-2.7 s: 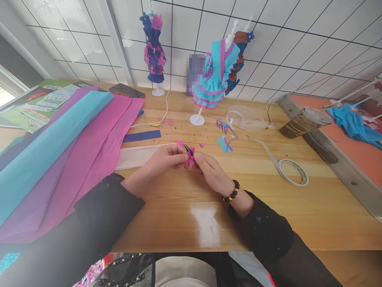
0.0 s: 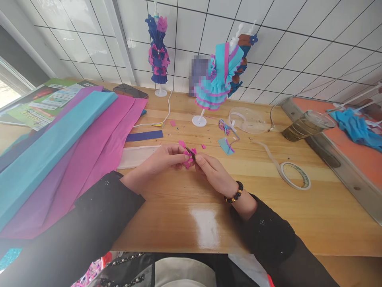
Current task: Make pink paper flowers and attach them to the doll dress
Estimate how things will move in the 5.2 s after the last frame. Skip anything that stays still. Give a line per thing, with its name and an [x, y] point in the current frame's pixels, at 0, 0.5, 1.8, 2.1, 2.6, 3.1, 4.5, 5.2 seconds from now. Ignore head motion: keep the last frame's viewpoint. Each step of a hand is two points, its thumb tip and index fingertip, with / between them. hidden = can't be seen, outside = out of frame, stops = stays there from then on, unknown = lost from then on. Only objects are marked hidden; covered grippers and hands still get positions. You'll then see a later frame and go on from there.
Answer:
black and yellow thread snips: [192, 154] [199, 149] [203, 151] [205, 152] [208, 148] [206, 150] [213, 147] [216, 144]
pink paper flower: [188, 158] [188, 158] [191, 160] [190, 162] [192, 158] [192, 155] [195, 154] [187, 148]
left hand: [192, 158]/[188, 162] [190, 158]/[188, 162] [192, 161]/[190, 166] [193, 165]/[192, 167] [193, 162]/[193, 166] [193, 159]/[191, 159] [185, 159]/[193, 156] [181, 155]/[188, 157]
right hand: [197, 156]/[195, 171] [203, 149]/[196, 161] [196, 153]/[193, 160] [191, 158]/[193, 162] [196, 152]/[202, 162] [192, 156]/[195, 159] [198, 155]/[205, 163] [211, 148]/[212, 149]

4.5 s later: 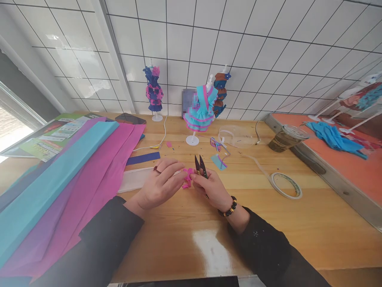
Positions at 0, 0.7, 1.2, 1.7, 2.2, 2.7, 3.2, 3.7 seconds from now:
black and yellow thread snips: [201, 167] [208, 162] [209, 167] stops
pink paper flower: [189, 173] [182, 168] [166, 151] [163, 153] [158, 151] [156, 151] [159, 153] [161, 153]
ragged pink paper offcut: [186, 184] [187, 181] [186, 181] [177, 166] [168, 146] [176, 165] [183, 164] hidden
left hand: [181, 178]/[187, 175] [177, 175]/[183, 176] [166, 155]/[164, 155] [164, 157]/[162, 158] [158, 155]/[156, 157] [158, 155]/[157, 157] [160, 156]/[159, 158] [162, 156]/[160, 157]
right hand: [191, 175]/[198, 181] [204, 165]/[206, 166] [186, 185]/[184, 176] [180, 166]/[177, 166] [170, 146]/[168, 149] [180, 164]/[177, 165] [187, 163]/[184, 166] [200, 165]/[196, 168]

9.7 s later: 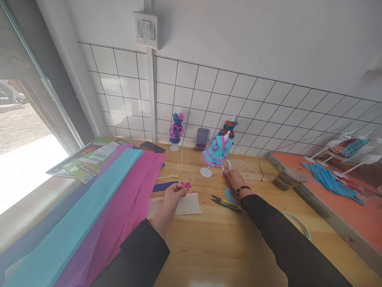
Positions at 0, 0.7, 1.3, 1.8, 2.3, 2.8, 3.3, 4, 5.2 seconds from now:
pink paper flower: [187, 185] [187, 185] [187, 185] [187, 185] [188, 185] [188, 185] [187, 185] [188, 184] [210, 207]
tangle of tape backing and colored scraps: [226, 168] [226, 167] [226, 171] [229, 174] [230, 173] [228, 170] [227, 172] [232, 175] [236, 176]
left hand: [189, 188]/[186, 191] [188, 188]/[186, 191] [189, 188]/[186, 191] [189, 188]/[186, 189] [190, 188]/[187, 188] [190, 188]/[186, 188] [190, 188]/[186, 188] [191, 188]/[187, 188] [212, 210]/[208, 208]
right hand: [225, 173]/[226, 177] [224, 171]/[226, 172] [225, 174]/[225, 172] [229, 174]/[230, 173] [233, 177]/[234, 175] [226, 180]/[226, 176] [231, 180]/[227, 171] [237, 171]/[237, 178] [213, 207]/[211, 195]

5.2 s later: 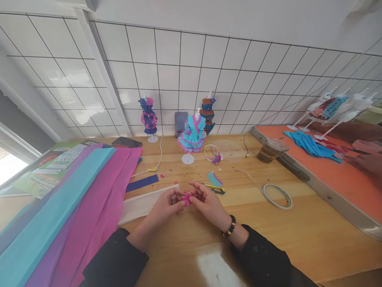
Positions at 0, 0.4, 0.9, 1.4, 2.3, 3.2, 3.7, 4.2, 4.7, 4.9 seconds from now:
left hand: [188, 202]/[186, 199] [188, 200]/[187, 204] [187, 199]/[186, 205] [185, 201]/[184, 203] [187, 201]/[182, 195] [185, 197]/[181, 191] stops

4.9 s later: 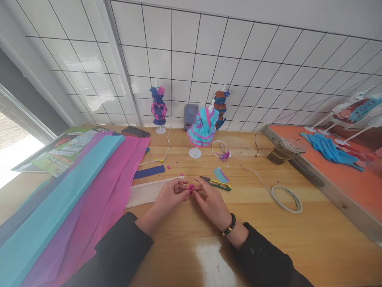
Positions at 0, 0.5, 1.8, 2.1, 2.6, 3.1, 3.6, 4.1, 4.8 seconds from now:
left hand: [192, 192]/[189, 184] [192, 193]/[190, 184] [191, 192]/[190, 185] [190, 192]/[190, 184] [191, 191]/[190, 184] [191, 190]/[191, 185] [190, 189]/[188, 183] [187, 186]/[185, 179] [185, 186]/[184, 179]

